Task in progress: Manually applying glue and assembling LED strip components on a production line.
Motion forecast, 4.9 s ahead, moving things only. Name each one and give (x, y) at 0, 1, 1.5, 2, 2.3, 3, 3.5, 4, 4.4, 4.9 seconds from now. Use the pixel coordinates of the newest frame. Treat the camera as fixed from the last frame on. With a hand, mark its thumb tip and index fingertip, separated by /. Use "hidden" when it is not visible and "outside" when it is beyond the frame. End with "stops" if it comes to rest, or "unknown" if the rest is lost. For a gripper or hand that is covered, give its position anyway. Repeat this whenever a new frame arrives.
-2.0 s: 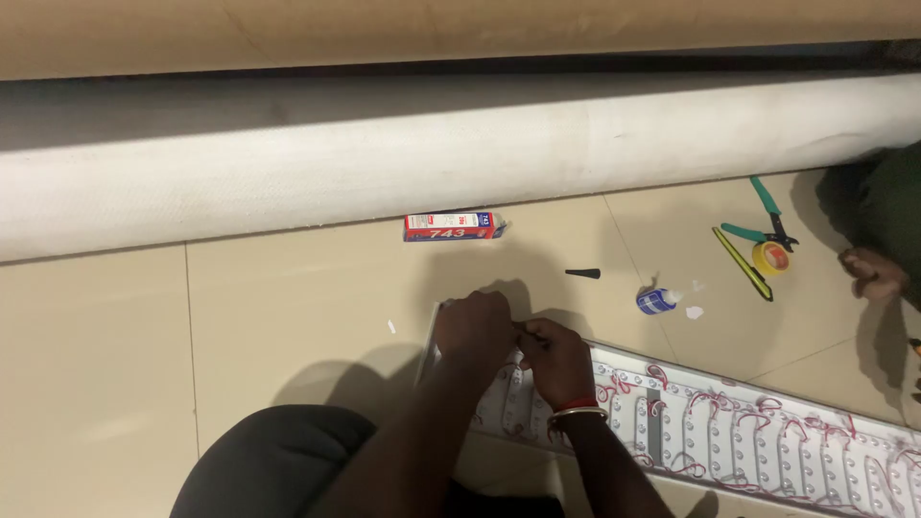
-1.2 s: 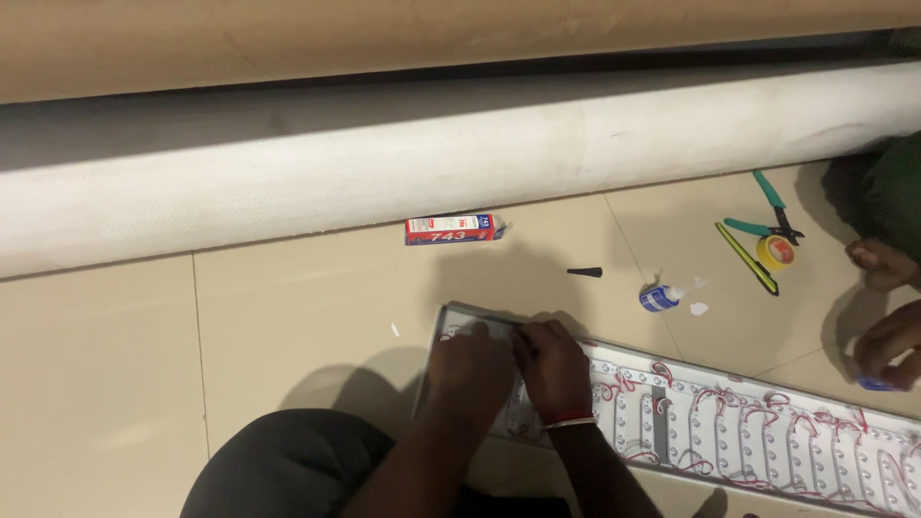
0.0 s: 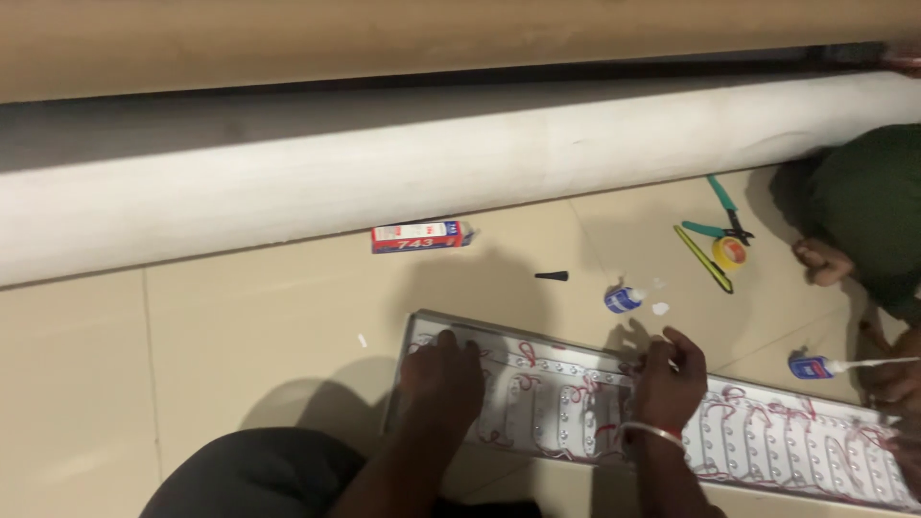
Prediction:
small blue glue bottle with white nozzle: (622, 299) (572, 348) (554, 386) (565, 389) (566, 388) (568, 375) (566, 372) (566, 369) (574, 369) (604, 365)
left hand: (473, 371)/(465, 357) (486, 402)/(479, 366) (485, 395)/(484, 354) (489, 413)/(482, 351) (498, 417)/(486, 346) (504, 418)/(483, 352) (512, 427)/(483, 352) (509, 425)/(482, 354) (505, 421)/(482, 355) (500, 408)/(486, 350)
right hand: (665, 339)/(667, 334) (576, 359)/(586, 343) (555, 400)/(565, 383) (564, 404)/(572, 382) (562, 404)/(570, 381) (561, 390)/(567, 364) (562, 384)/(567, 355) (563, 383)/(565, 359) (568, 381)/(571, 355) (598, 380)/(608, 358)

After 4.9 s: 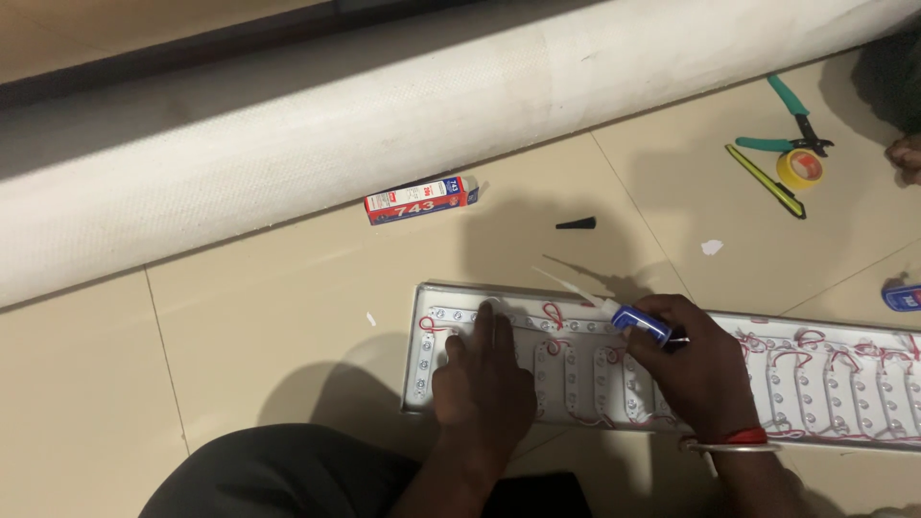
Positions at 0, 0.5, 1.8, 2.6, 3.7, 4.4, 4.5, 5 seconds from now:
small blue glue bottle with white nozzle: (636, 321) (642, 307) (630, 250) stops
left hand: (517, 377)/(497, 313) (521, 370)/(500, 317) (521, 379)/(499, 313) (525, 385)/(496, 329) (511, 368)/(492, 309) (512, 355)/(496, 315) stops
right hand: (629, 338)/(641, 311) (641, 323)/(650, 304) (508, 304)/(498, 284) (499, 314)/(495, 301) (512, 318)/(501, 295) (509, 321)/(497, 299) (512, 315)/(498, 295) (503, 326)/(488, 297)

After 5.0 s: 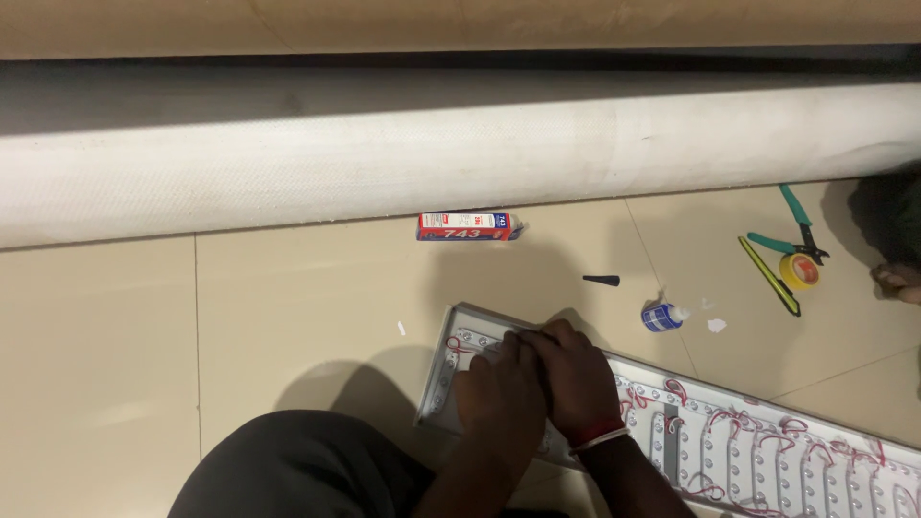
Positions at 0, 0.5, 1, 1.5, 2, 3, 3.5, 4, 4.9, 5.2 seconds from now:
small blue glue bottle with white nozzle: (662, 317) (662, 317) (662, 317) (681, 318) (639, 392) (641, 394) (638, 396) (644, 342) (645, 324) (645, 324)
left hand: (529, 393)/(519, 350) (510, 376)/(494, 360) (516, 373)/(505, 351) (512, 381)/(508, 372) (507, 369)/(504, 348) (510, 386)/(526, 337) (512, 395)/(517, 337) (510, 386)/(510, 363) (500, 320)/(511, 314) (545, 322)/(570, 332)
right hand: (531, 365)/(520, 334) (558, 357)/(537, 335) (715, 354)/(733, 346) (666, 330)/(685, 324) (626, 404)/(628, 372) (625, 411)/(626, 379) (624, 406)/(622, 377) (634, 360)/(653, 335) (625, 354)/(631, 351) (573, 352)/(575, 341)

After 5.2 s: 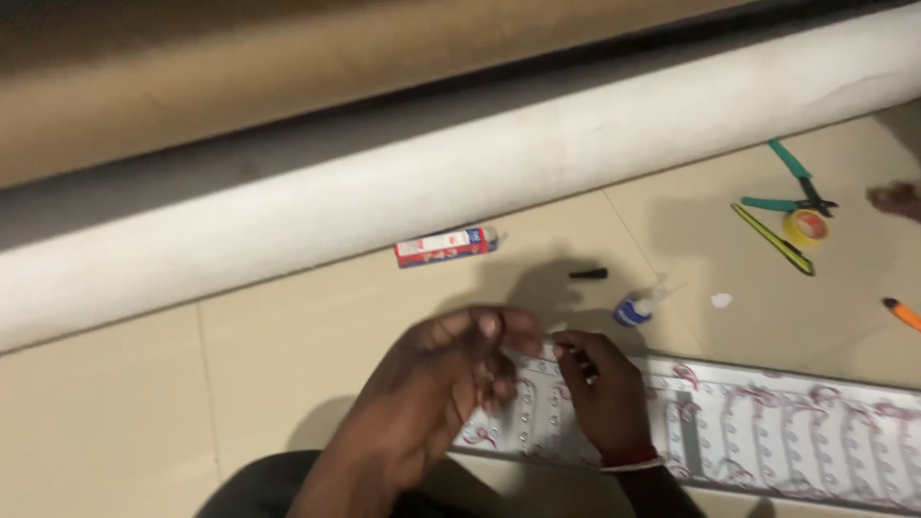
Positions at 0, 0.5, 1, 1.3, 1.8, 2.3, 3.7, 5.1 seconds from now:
left hand: (489, 326)/(519, 332) (470, 355)/(502, 361) (484, 395)/(496, 355) (488, 408)/(495, 356) (485, 398)/(492, 352) (485, 393)/(496, 349) (489, 389)/(492, 354) (505, 382)/(508, 335)
right hand: (559, 351)/(561, 339) (537, 368)/(536, 348) (536, 368)/(521, 344) (536, 375)/(519, 348) (534, 382)/(514, 349) (529, 385)/(514, 352) (545, 377)/(519, 347) (560, 353)/(548, 331)

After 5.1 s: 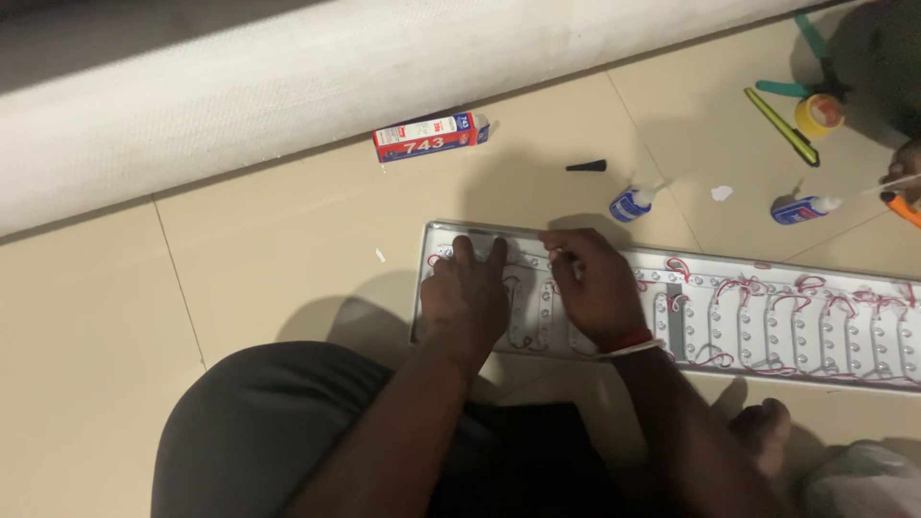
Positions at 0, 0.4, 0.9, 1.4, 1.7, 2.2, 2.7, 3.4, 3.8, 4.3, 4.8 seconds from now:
small blue glue bottle with white nozzle: (630, 204) (630, 204) (659, 195) (621, 296) (619, 298) (628, 285) (622, 278) (618, 275) (613, 276) (670, 251) (681, 207)
left hand: (497, 290)/(499, 243) (506, 292)/(502, 242) (494, 278)/(502, 236) (494, 278)/(494, 237) (499, 284)/(496, 246) (480, 279)/(495, 244) stops
right hand: (556, 258)/(544, 236) (654, 238)/(663, 253) (643, 213)/(667, 226) (606, 310)/(622, 287) (602, 312)/(610, 288) (600, 296)/(608, 274) (598, 291)/(603, 264) (599, 288)/(603, 260) (593, 289)/(600, 260) (655, 261)/(664, 244) (676, 218)/(705, 216)

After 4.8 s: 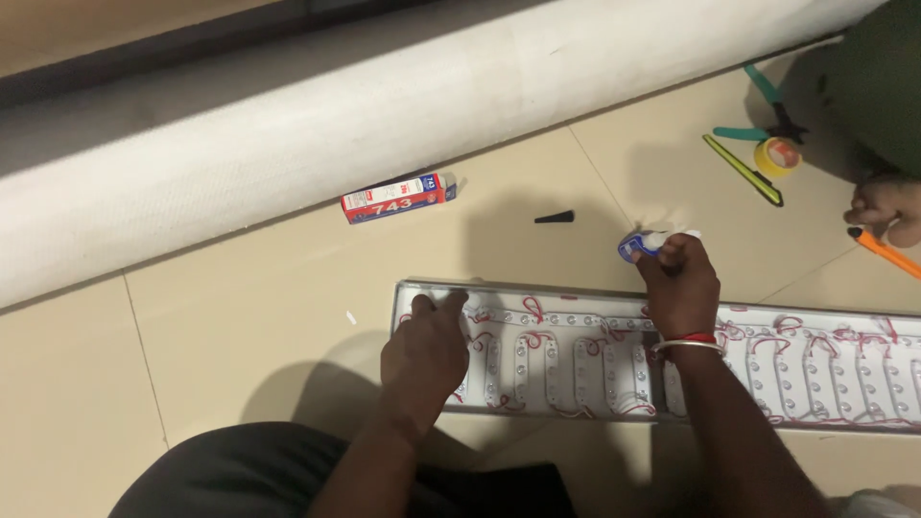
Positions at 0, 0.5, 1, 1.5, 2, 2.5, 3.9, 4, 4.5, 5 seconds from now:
right hand: (636, 256)/(664, 253) (570, 281)/(575, 275) (491, 313)/(486, 297) (492, 315)/(485, 301) (493, 313)/(485, 302) (498, 315)/(488, 298) stops

